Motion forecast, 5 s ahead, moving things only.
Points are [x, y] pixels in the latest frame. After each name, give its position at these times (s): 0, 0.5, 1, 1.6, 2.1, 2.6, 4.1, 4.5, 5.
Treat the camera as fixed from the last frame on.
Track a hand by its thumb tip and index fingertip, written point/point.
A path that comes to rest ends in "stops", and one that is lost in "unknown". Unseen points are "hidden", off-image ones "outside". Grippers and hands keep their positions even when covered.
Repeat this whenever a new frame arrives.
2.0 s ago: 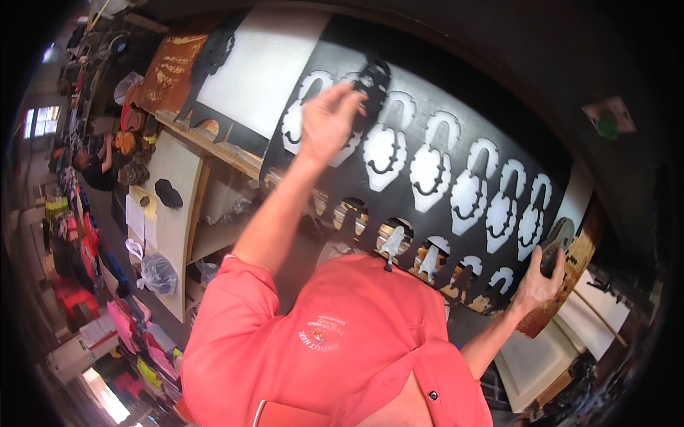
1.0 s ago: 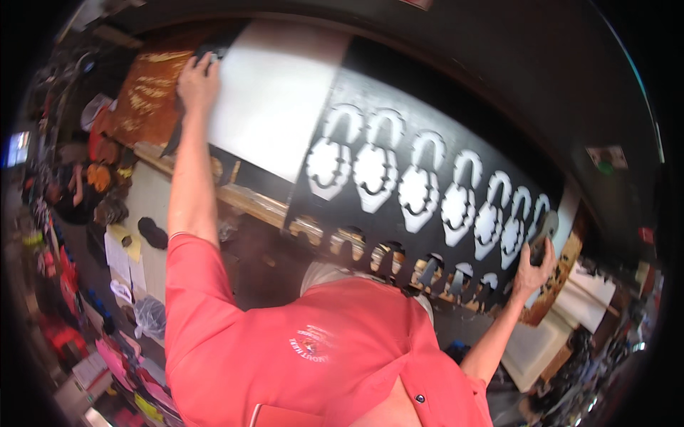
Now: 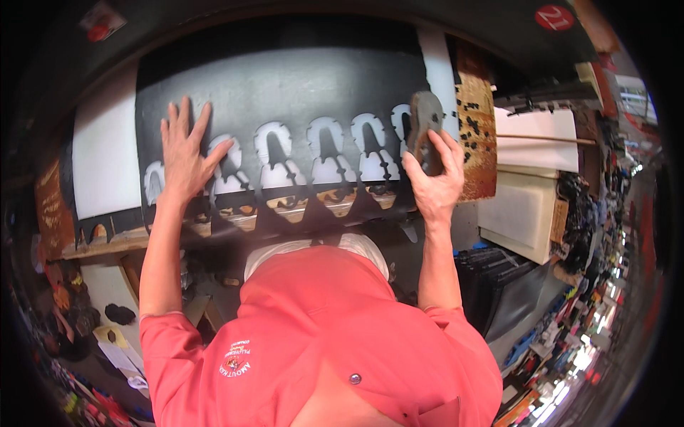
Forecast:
sole-shaped metal cutting die: [425, 128] [379, 102] [381, 99] [342, 89] [177, 112] [177, 116] hidden hidden [153, 128]
large black sheet with cutouts: [289, 117] [302, 120] [279, 121] [240, 117] [235, 110] [235, 110] [281, 99] [285, 104] [297, 114]
white cutting board on sliding tray: [107, 149] [107, 149] [107, 149] [107, 149] [107, 149] [107, 149] [95, 154] [100, 150] [98, 169]
left hand: [225, 142]/[208, 105] [230, 171]/[217, 132] [172, 151]/[157, 127] [169, 168]/[156, 143] [172, 164]/[162, 148] [171, 163]/[164, 144] [175, 130]/[170, 142] [173, 136]/[166, 145] [188, 171]/[181, 182]
right hand: [406, 157]/[429, 134] [363, 133]/[381, 106] [370, 130]/[386, 101] [339, 116]/[358, 92] [171, 149]/[172, 109] [195, 176]/[176, 121] [318, 69]/[321, 78] [297, 85]/[303, 92] [286, 110]/[290, 114]

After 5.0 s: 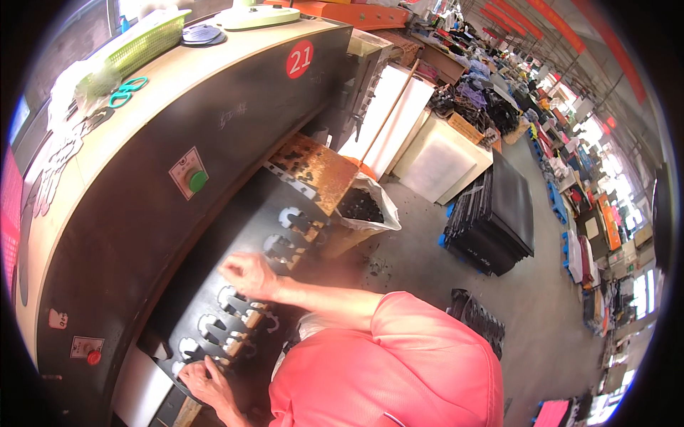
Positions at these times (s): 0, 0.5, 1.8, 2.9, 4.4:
sole-shaped metal cutting die: [158, 348] [176, 360] [190, 344] [197, 343] [208, 340]
large black sheet with cutouts: [235, 272] [252, 271] stops
black cut-out shoe piece: hidden hidden [190, 375] [217, 356] [167, 366]
left hand: [205, 360]/[207, 370] [221, 400]/[207, 390] [191, 391]/[196, 384] [209, 384]/[213, 370] [170, 382]/[171, 379]
right hand: [219, 271]/[224, 272] [202, 390]/[178, 363] [197, 359]/[184, 339] [217, 376]/[210, 364] [246, 254]/[248, 240]

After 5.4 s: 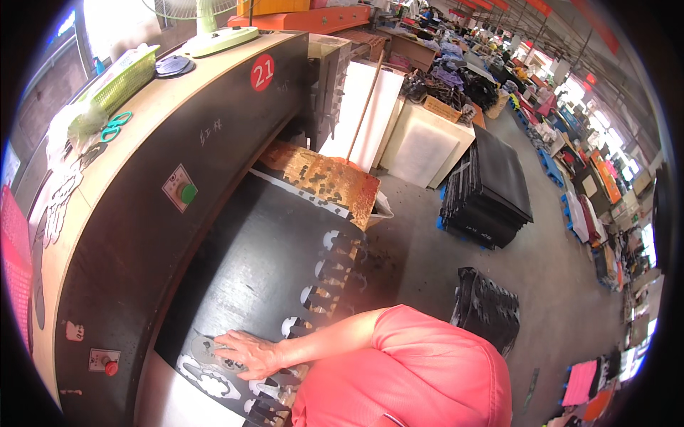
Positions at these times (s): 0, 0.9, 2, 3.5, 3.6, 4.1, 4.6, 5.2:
sole-shaped metal cutting die: [219, 352] [196, 340] [175, 318] hidden hidden [191, 332] [208, 350] [218, 346]
large black sheet with cutouts: [262, 283] [262, 283] [262, 283] [225, 282] [224, 281] [238, 272] [272, 283] [272, 283]
white cutting board on sliding tray: [176, 400] [176, 400] [176, 400] [161, 396] [162, 394] [181, 390] [186, 423] [186, 423]
left hand: outside [212, 372]/[192, 360] [193, 360]/[174, 353] [192, 342]/[197, 355] [192, 342]/[198, 355] [235, 359]/[240, 376] [216, 384]/[217, 382] [214, 372]/[205, 364]
right hand: [243, 375]/[216, 350] [227, 359]/[205, 339] [192, 342]/[174, 317] [223, 261]/[231, 263] [223, 261]/[232, 263] [227, 304]/[230, 300] [233, 374]/[210, 349] [238, 368]/[219, 343]

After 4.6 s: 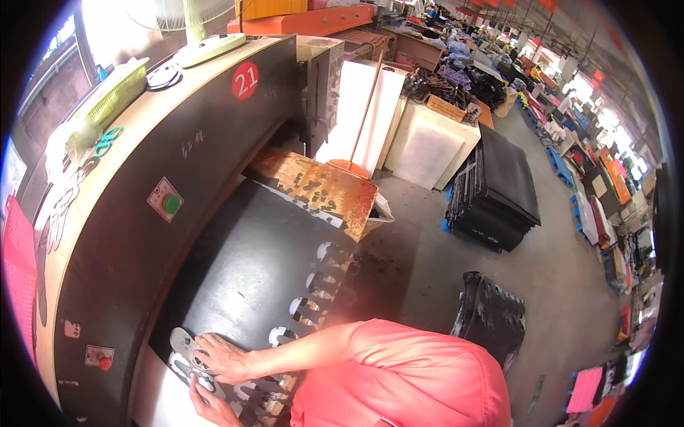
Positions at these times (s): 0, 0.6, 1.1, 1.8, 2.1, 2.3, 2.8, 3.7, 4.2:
sole-shaped metal cutting die: [192, 350] [201, 347] [199, 340] [192, 341] [199, 330] [199, 327] [208, 338] [228, 321] [219, 331]
black cut-out shoe piece: hidden hidden hidden hidden [193, 393] [187, 418] [197, 386] outside hidden
left hand: [199, 383]/[201, 380] [197, 371]/[190, 363] [206, 360]/[205, 351] [199, 369]/[202, 366] [191, 407]/[195, 403] [180, 426]/[180, 422] [197, 399]/[193, 392] outside [185, 362]/[172, 353]
right hand: [216, 374]/[195, 349] [218, 369]/[203, 344] [211, 358]/[200, 338] [210, 356]/[197, 337] [205, 344]/[199, 326] [199, 341]/[194, 323] [216, 362]/[196, 345] [240, 271]/[237, 269] [231, 361]/[204, 335]

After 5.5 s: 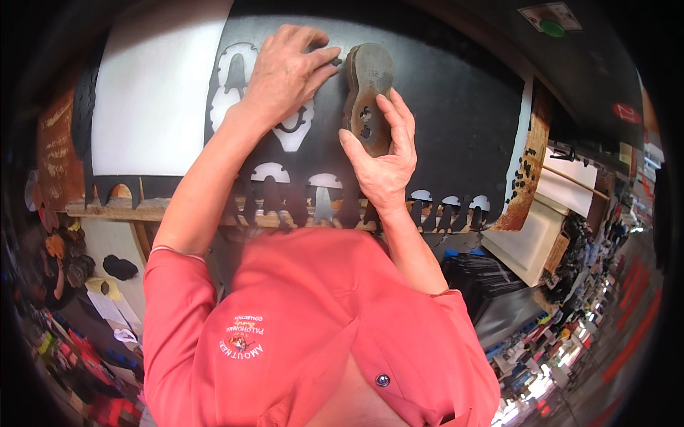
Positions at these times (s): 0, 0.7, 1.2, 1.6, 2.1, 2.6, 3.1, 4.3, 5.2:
sole-shaped metal cutting die: [368, 98] [347, 95] [344, 87] [335, 95] [335, 95] hidden hidden [390, 98] [403, 100]
large black sheet with cutouts: [374, 123] [374, 123] [374, 123] [374, 123] [365, 112] [354, 127] [361, 135] [381, 131] [381, 131]
white cutting board on sliding tray: [155, 96] [155, 96] [155, 96] [155, 96] [154, 128] [143, 156] [149, 180] [160, 97] [160, 97]
left hand: [327, 65]/[332, 48] [316, 45]/[325, 17] [295, 78]/[291, 49] [250, 97]/[260, 76] [316, 193]/[312, 199] [325, 173]/[312, 178] [327, 166]/[315, 164] [335, 201]/[326, 197] [294, 150]/[302, 148]
right hand: [341, 135]/[373, 97] [329, 133]/[354, 99] [314, 121]/[334, 88] [418, 139]/[437, 119] [489, 142]/[496, 137] [531, 161]/[526, 161] [445, 171]/[445, 177] [390, 113]/[395, 80] [414, 107]/[408, 82]

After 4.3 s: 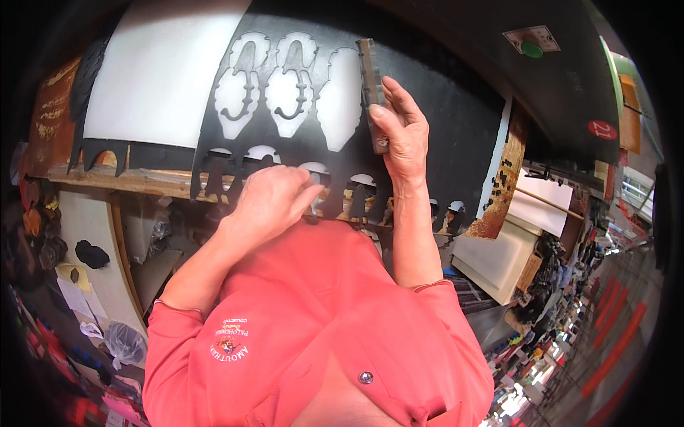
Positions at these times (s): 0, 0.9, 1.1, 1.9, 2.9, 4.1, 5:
sole-shaped metal cutting die: [373, 96] [385, 98] [380, 103] [365, 113] [365, 113] [357, 119] [364, 94]
black cut-out shoe piece: hidden [293, 114] [251, 139] [287, 134] [296, 141] [103, 53] hidden
left hand: [313, 190]/[304, 186] [280, 134]/[287, 135] [241, 146]/[251, 147] [262, 152]/[275, 134] [276, 141]/[285, 140] [142, 33]/[135, 23] [290, 63]/[302, 42]
right hand: [372, 108]/[379, 81] [395, 104]/[392, 83] [390, 112]/[386, 90] [294, 145]/[302, 115] [311, 132]/[317, 118] [340, 166]/[367, 127] [333, 124]/[363, 96]

